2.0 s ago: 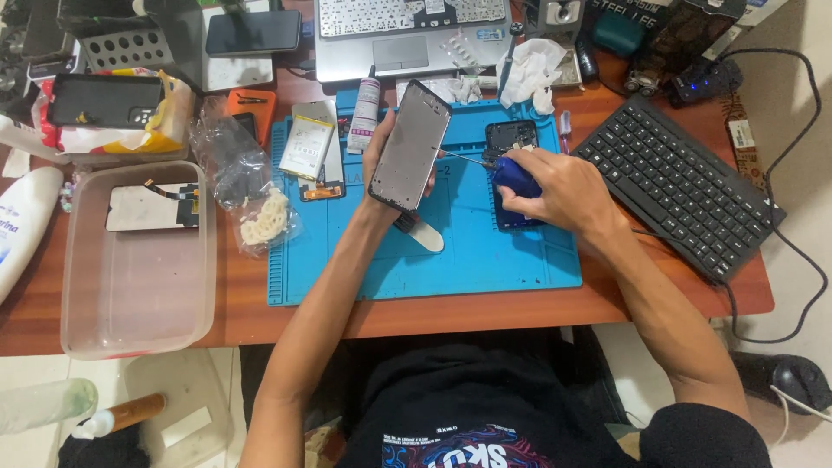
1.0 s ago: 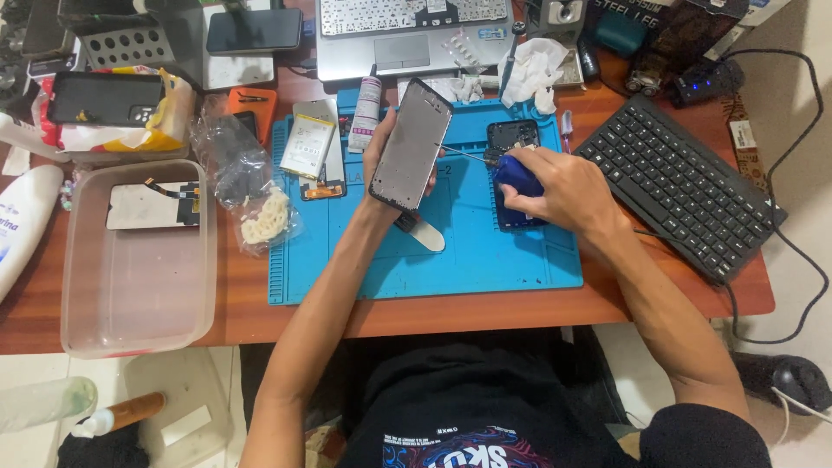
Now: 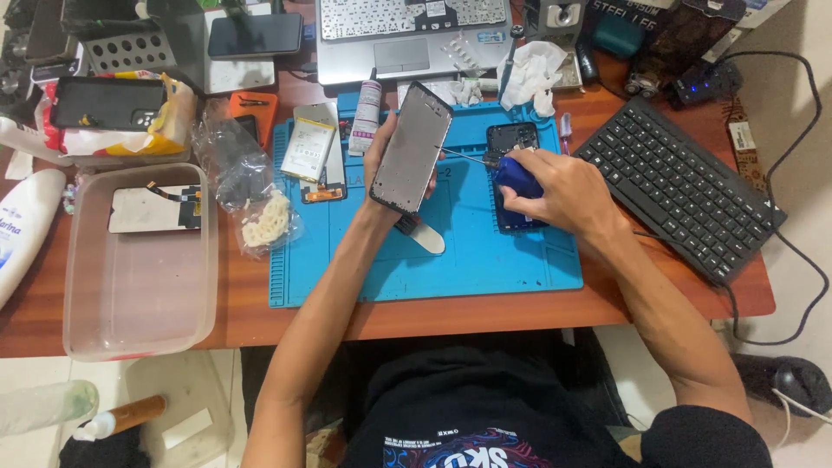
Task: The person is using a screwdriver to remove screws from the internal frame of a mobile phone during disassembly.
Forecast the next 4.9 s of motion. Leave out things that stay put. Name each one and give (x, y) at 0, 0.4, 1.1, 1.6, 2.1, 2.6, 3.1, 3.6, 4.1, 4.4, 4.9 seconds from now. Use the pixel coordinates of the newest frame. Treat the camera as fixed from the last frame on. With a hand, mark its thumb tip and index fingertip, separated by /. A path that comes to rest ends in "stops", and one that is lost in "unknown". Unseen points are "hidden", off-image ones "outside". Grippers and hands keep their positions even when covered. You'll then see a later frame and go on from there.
blue-handled screwdriver tool: (512, 175) (513, 175) (517, 172) (517, 175) (517, 177) (516, 178) (516, 180) (514, 183) (510, 191) stops
right hand: (499, 189)/(509, 157) (500, 188)/(509, 157) (505, 186)/(519, 157) (505, 188)/(518, 159) (502, 190)/(514, 161) (503, 198)/(514, 165) (505, 199)/(512, 168) (500, 203)/(510, 173) (495, 206)/(503, 178) (493, 211)/(500, 182) (494, 212)/(499, 183)

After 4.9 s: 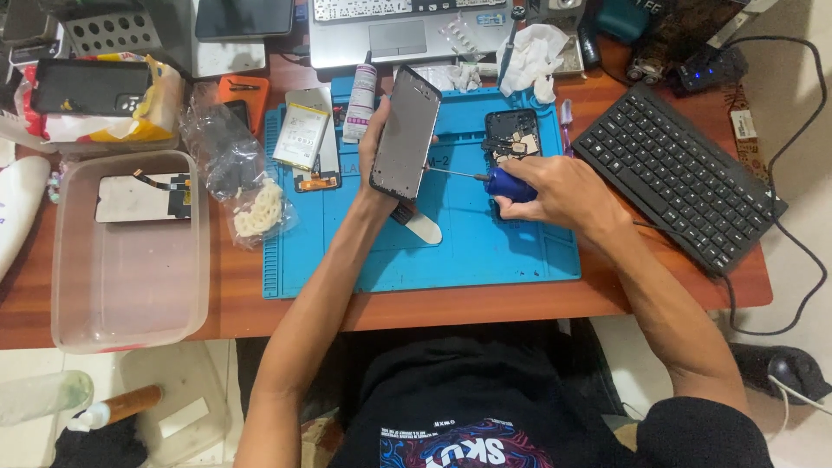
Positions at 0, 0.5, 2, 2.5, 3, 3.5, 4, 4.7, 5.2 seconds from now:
phone frame with grey metal plate: (406, 133) (406, 132) (405, 131) (404, 132) (404, 129) (406, 129) (408, 128) (394, 118) (391, 114)
blue-handled screwdriver tool: (507, 185) (507, 187) (504, 188) (501, 192) (502, 192) (501, 193) (504, 187) (514, 163) (510, 166)
left hand: (382, 95)/(416, 114) (383, 94)/(415, 118) (379, 95)/(415, 112) (376, 93)/(412, 111) (380, 94)/(412, 112) (383, 99)/(421, 114) (384, 96)/(424, 111) (354, 96)/(407, 88) (350, 97)/(404, 86)
right hand: (493, 201)/(498, 172) (495, 204)/(500, 175) (492, 208)/(499, 177) (491, 212)/(498, 182) (492, 212)/(497, 182) (492, 214)/(498, 184) (492, 208)/(501, 178) (498, 180)/(510, 147) (495, 181)/(505, 148)

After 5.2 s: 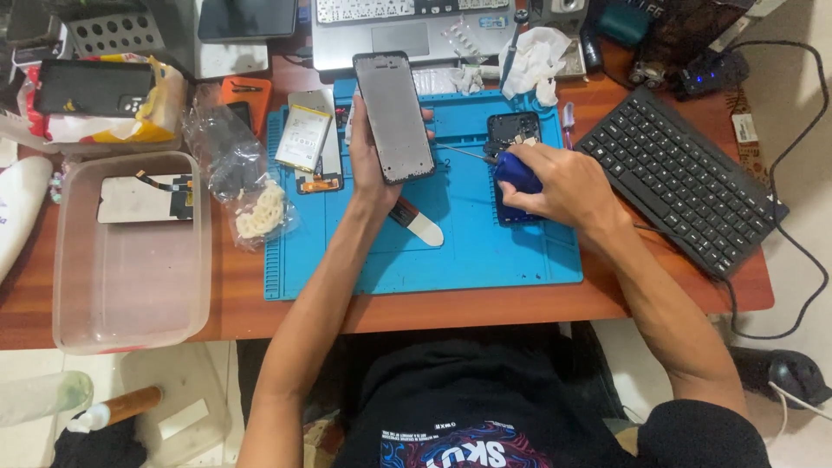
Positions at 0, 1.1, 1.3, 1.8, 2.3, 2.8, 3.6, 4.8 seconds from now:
right hand: (497, 184)/(507, 151) (501, 202)/(503, 162) (497, 194)/(504, 163) stops

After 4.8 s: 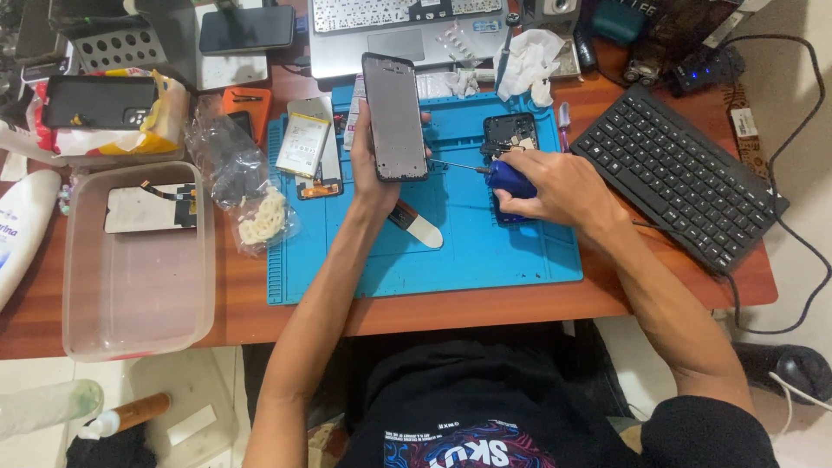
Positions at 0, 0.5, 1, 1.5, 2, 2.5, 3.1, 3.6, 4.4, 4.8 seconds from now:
phone frame with grey metal plate: (395, 117) (394, 117) (395, 117) (394, 117) (395, 117) (397, 117) (399, 118) (413, 123) stops
blue-handled screwdriver tool: (507, 178) (507, 178) (507, 179) (507, 178) (507, 178) (509, 173) (510, 175) (516, 161) stops
left hand: (358, 104)/(405, 92) (357, 104)/(406, 91) (357, 105)/(406, 92) (358, 105)/(406, 91) (358, 104)/(407, 92) (358, 105)/(407, 91) (363, 104)/(412, 93) (382, 110)/(427, 108) (389, 113)/(426, 100) (389, 109)/(430, 104)
right hand: (494, 195)/(500, 162) (493, 197)/(500, 163) (492, 196)/(501, 163) (493, 196)/(500, 163) (493, 196)/(500, 162) (496, 190)/(504, 159) (496, 193)/(504, 162) (500, 180)/(514, 147) stops

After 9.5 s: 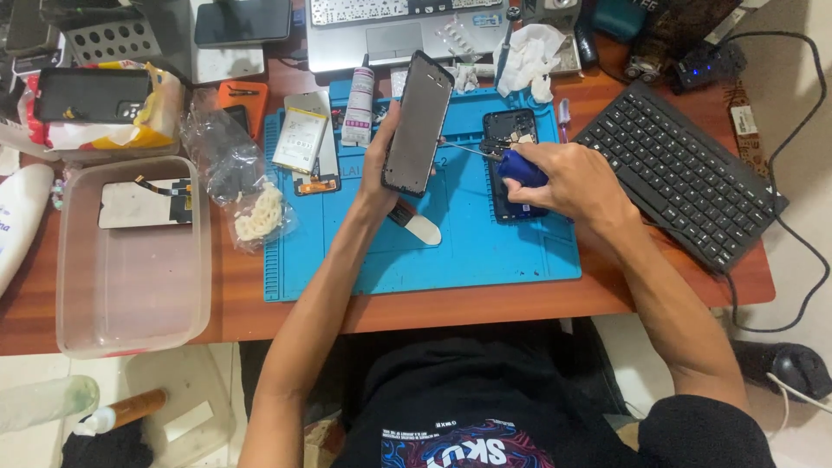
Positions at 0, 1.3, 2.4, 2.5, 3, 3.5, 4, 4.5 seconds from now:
left hand: (388, 107)/(432, 119) (383, 104)/(427, 97) (386, 111)/(414, 87) (386, 111)/(415, 88) (382, 104)/(424, 93) (387, 106)/(426, 100) (393, 109)/(430, 99) (393, 112)/(423, 94)
right hand: (502, 186)/(514, 153) (508, 168)/(522, 140) (503, 173)/(517, 143) (503, 173)/(517, 144) (504, 172)/(518, 143) (504, 174)/(519, 143) (509, 177)/(519, 146) (509, 181)/(518, 144)

